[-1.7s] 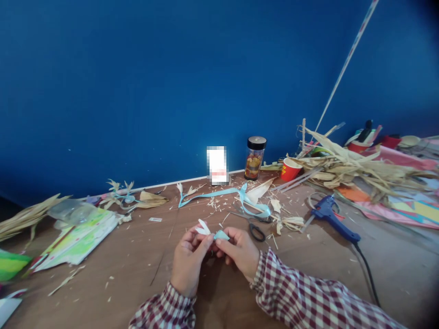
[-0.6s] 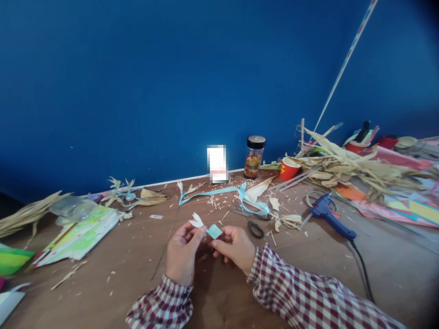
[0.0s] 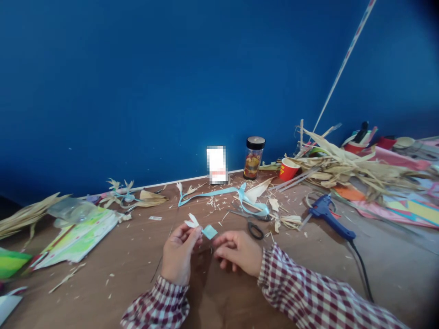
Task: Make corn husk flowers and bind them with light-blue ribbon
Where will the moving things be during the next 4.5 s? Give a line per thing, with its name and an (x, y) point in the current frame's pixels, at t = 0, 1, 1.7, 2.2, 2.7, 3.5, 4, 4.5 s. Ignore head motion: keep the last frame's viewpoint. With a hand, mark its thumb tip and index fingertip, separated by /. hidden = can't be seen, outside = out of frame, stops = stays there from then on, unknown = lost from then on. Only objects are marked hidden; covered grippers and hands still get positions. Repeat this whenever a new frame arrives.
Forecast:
corn husk flower with short light-blue ribbon: (200, 228) (197, 228) (204, 229) (203, 230) (204, 231) (205, 238) stops
blue hot glue gun: (328, 214) (328, 214) (328, 209) (381, 193) (370, 177) (233, 240) stops
left hand: (200, 229)/(197, 226) (201, 228)/(196, 225) (206, 231)/(199, 227) (206, 230)/(201, 223) (205, 229)/(202, 227) (207, 234)/(204, 236) stops
right hand: (215, 252)/(214, 249) (258, 232)/(259, 230) (333, 223)/(333, 215) (384, 217)/(395, 194) (355, 197)/(364, 200) (243, 246)/(241, 259) (243, 247)/(244, 260) (242, 250)/(245, 263)

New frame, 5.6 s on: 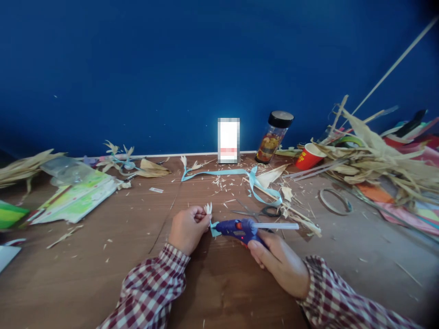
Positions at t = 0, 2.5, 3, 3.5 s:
blue hot glue gun: (244, 232) (243, 232) (247, 242) (245, 233)
right hand: (251, 241)/(254, 257) (251, 242)/(243, 238) (255, 252)/(245, 239) (254, 243)/(244, 239)

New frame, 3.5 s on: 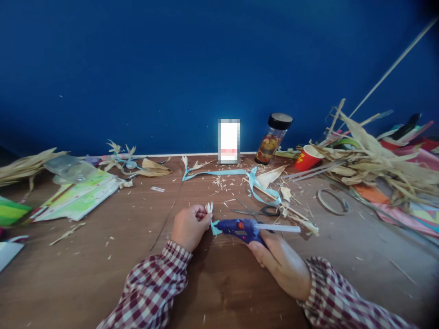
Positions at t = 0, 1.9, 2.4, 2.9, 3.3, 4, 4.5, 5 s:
corn husk flower with short light-blue ribbon: (211, 219) (208, 206) (221, 209) (221, 214) (222, 216) (212, 209) (222, 215) (214, 212)
blue hot glue gun: (245, 231) hidden (314, 218) stops
left hand: (212, 214)/(210, 215) (211, 204)/(204, 201) (222, 212)/(215, 201) (227, 214)/(219, 211) (228, 216)/(219, 214) (214, 210)/(208, 206) (225, 216)/(217, 213) (217, 213)/(212, 212)

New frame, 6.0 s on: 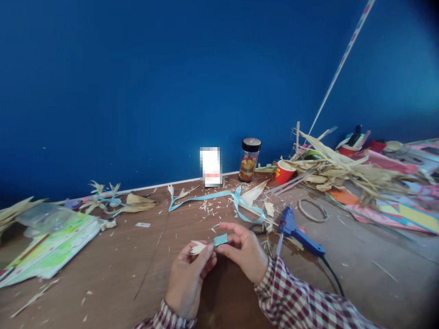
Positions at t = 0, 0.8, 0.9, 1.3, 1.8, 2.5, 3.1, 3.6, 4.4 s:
corn husk flower with short light-blue ribbon: (209, 245) (207, 245) (207, 245) (201, 241) (192, 234) (211, 247) (209, 247) (210, 244) (205, 241)
left hand: (213, 246)/(206, 245) (206, 247)/(203, 244) (207, 248)/(204, 244) (202, 245)/(200, 241) (191, 240)/(192, 236) (214, 248)/(208, 246) (212, 247)/(208, 245) (211, 246)/(212, 242) (210, 245)/(213, 246)
right hand: (218, 248)/(219, 225) (220, 246)/(222, 220) (220, 245)/(222, 221) (219, 258)/(227, 215) (244, 220)/(239, 220) (217, 250)/(220, 238) (216, 252)/(218, 245) (215, 251)/(216, 244) (213, 250)/(213, 254)

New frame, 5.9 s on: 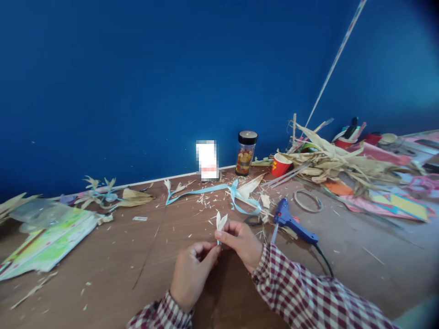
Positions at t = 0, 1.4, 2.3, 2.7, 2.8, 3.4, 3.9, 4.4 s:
corn husk flower with short light-blue ribbon: (219, 232) (222, 231) (219, 235) (208, 231) (202, 227) (196, 225) (181, 223) (180, 223)
black-handled scissors: (248, 223) (248, 223) (248, 223) (248, 223) (248, 223) (243, 229) (227, 228) (214, 233)
left hand: (220, 247)/(222, 251) (220, 248)/(224, 250) (219, 246)/(219, 246) (210, 239)/(210, 238) (205, 236)/(206, 235) (202, 232)/(198, 226) (187, 224)/(187, 221) (182, 223)/(181, 219)
right hand: (216, 233)/(221, 237) (218, 230)/(223, 236) (214, 237)/(218, 241) (229, 219)/(222, 222) (238, 219)/(234, 222) (250, 234)/(248, 231) (229, 227)/(227, 217) (218, 240)/(212, 227)

